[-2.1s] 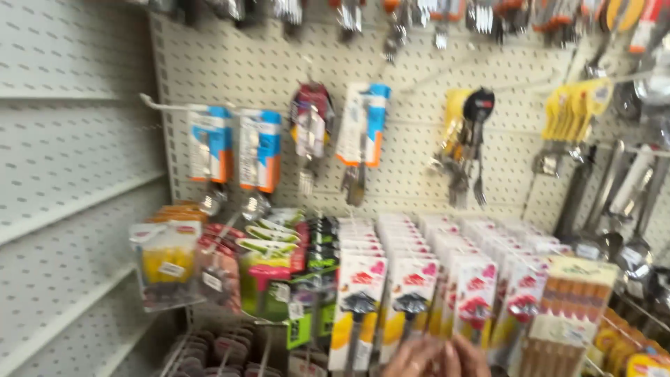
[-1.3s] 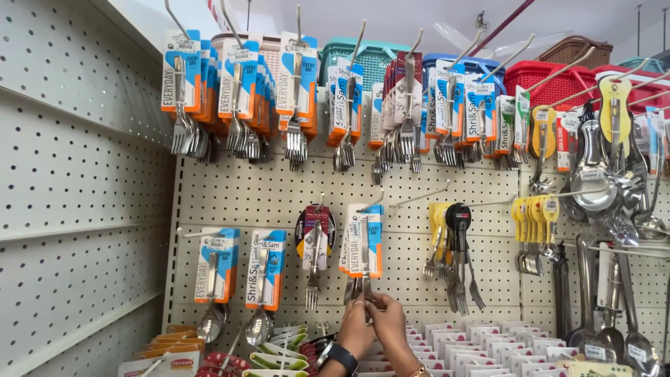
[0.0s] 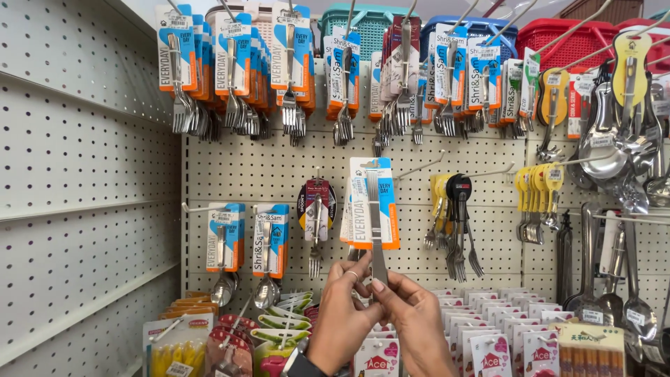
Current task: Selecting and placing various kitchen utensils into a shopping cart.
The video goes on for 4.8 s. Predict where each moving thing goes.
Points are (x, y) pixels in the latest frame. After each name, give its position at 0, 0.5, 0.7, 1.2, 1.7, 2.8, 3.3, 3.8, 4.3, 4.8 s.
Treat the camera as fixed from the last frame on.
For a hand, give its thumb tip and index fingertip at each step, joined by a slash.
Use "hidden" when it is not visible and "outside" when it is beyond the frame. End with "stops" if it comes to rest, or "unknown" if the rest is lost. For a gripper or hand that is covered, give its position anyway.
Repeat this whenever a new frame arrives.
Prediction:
Everyday fork pack on blue and orange card: (374, 218) (373, 213) (371, 212) (370, 210) (374, 212) (441, 278) outside outside outside outside
left hand: (382, 305)/(368, 253) (383, 307)/(371, 247) (381, 307)/(371, 249) (380, 301)/(370, 247) (382, 305)/(374, 249) outside/(439, 341) outside outside unknown
right hand: (379, 286)/(375, 279) (381, 282)/(373, 271) (379, 281)/(372, 268) (375, 281)/(369, 267) (378, 283)/(375, 266) outside/(440, 366) outside unknown

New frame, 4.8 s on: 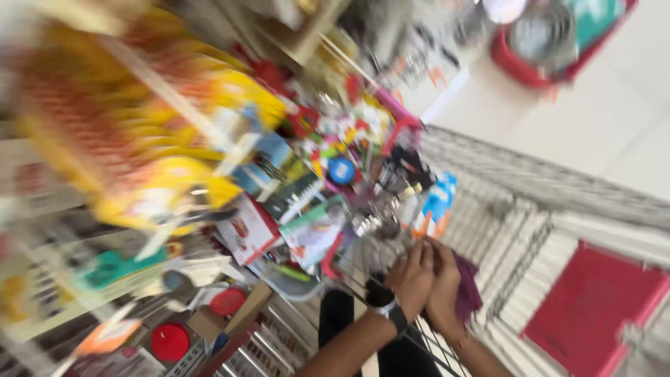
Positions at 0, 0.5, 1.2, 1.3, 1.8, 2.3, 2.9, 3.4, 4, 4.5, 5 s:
left hand: (426, 272)/(425, 244) outside unknown
right hand: (423, 258)/(428, 239) (97, 356)/(48, 336) unknown

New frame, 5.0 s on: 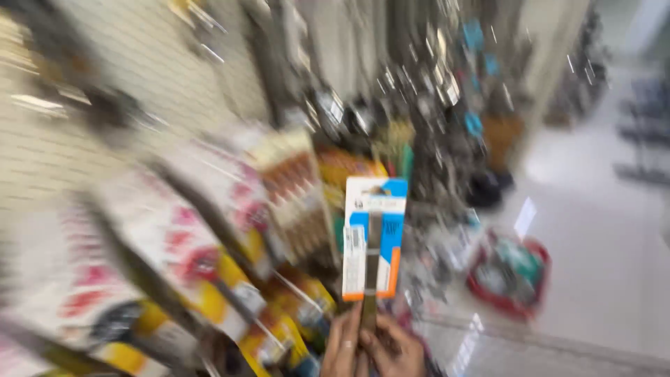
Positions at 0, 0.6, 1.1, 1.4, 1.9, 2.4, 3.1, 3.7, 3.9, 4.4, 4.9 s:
Everyday knife pack on blue and orange card: (373, 251) (458, 345) outside outside outside hidden hidden hidden hidden hidden hidden
left hand: (361, 336)/(356, 305) outside outside outside outside/(432, 371) (212, 302)/(196, 291) outside outside outside outside outside
right hand: (365, 336)/(364, 321) outside outside outside outside/(449, 373) (228, 273)/(238, 248) outside outside outside outside outside

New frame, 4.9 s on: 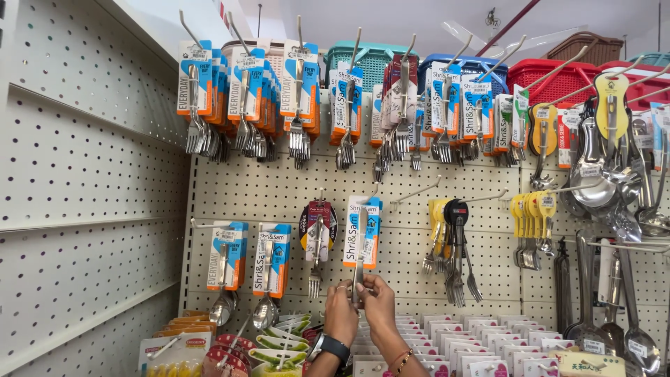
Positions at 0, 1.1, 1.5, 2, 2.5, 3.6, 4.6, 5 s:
Shri & Sam knife pack with large lettering: (361, 242) (373, 230) (397, 250) outside outside outside hidden hidden
left hand: (350, 303)/(350, 282) (368, 300)/(364, 286) (390, 328)/(387, 308) outside outside unknown
right hand: (358, 285)/(357, 279) (370, 285)/(368, 277) (392, 313)/(390, 306) outside outside unknown

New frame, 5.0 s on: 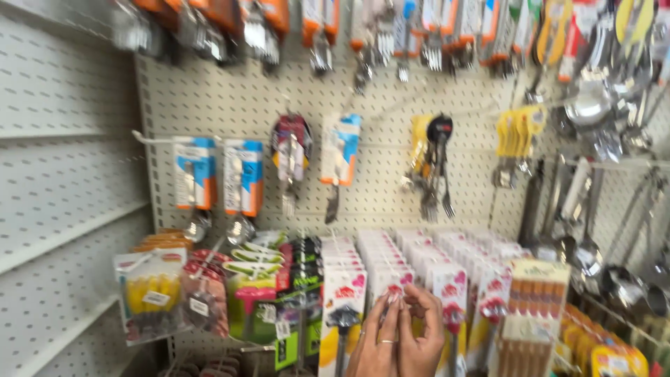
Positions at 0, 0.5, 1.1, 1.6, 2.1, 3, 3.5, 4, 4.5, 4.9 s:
left hand: (394, 336)/(394, 302) (351, 293)/(350, 248) (347, 266)/(337, 220) (346, 241)/(332, 205) (344, 236)/(328, 203) (338, 230)/(328, 198) (333, 232)/(328, 200) (332, 230)/(330, 204) (333, 229)/(326, 201) (331, 235)/(325, 200)
right hand: (403, 305)/(411, 287) (359, 252)/(364, 235) (347, 223)/(352, 212) (342, 210)/(349, 203) (335, 202)/(346, 202) (339, 208)/(341, 197) (341, 204)/(344, 194) (340, 209)/(343, 196) (341, 211)/(342, 200) (340, 211)/(340, 201)

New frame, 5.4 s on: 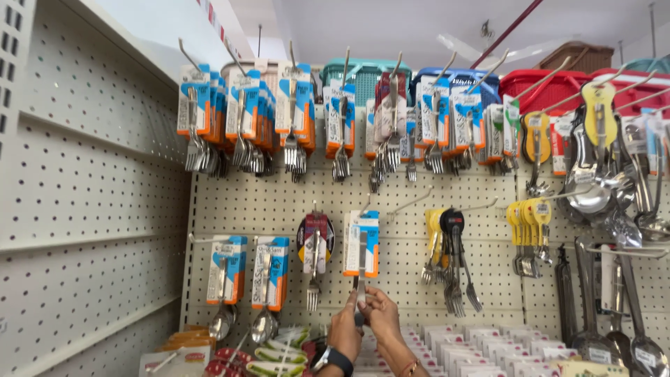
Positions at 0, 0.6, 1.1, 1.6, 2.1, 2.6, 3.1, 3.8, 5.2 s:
Everyday knife pack on blue and orange card: (362, 252) (363, 257) (362, 254) (362, 255) (363, 255) (364, 251) (370, 248) (388, 256) outside
left hand: (353, 328)/(353, 292) (353, 332)/(353, 297) (353, 337)/(354, 296) (352, 337)/(353, 296) (353, 337)/(355, 293) (351, 339)/(353, 292) (357, 345)/(359, 293) (376, 369)/(374, 309) outside
right hand: (360, 304)/(360, 292) (361, 307)/(362, 295) (361, 306)/(362, 294) (360, 306)/(361, 294) (360, 308)/(362, 294) (361, 312)/(361, 296) (367, 315)/(368, 297) (385, 336)/(386, 314) outside

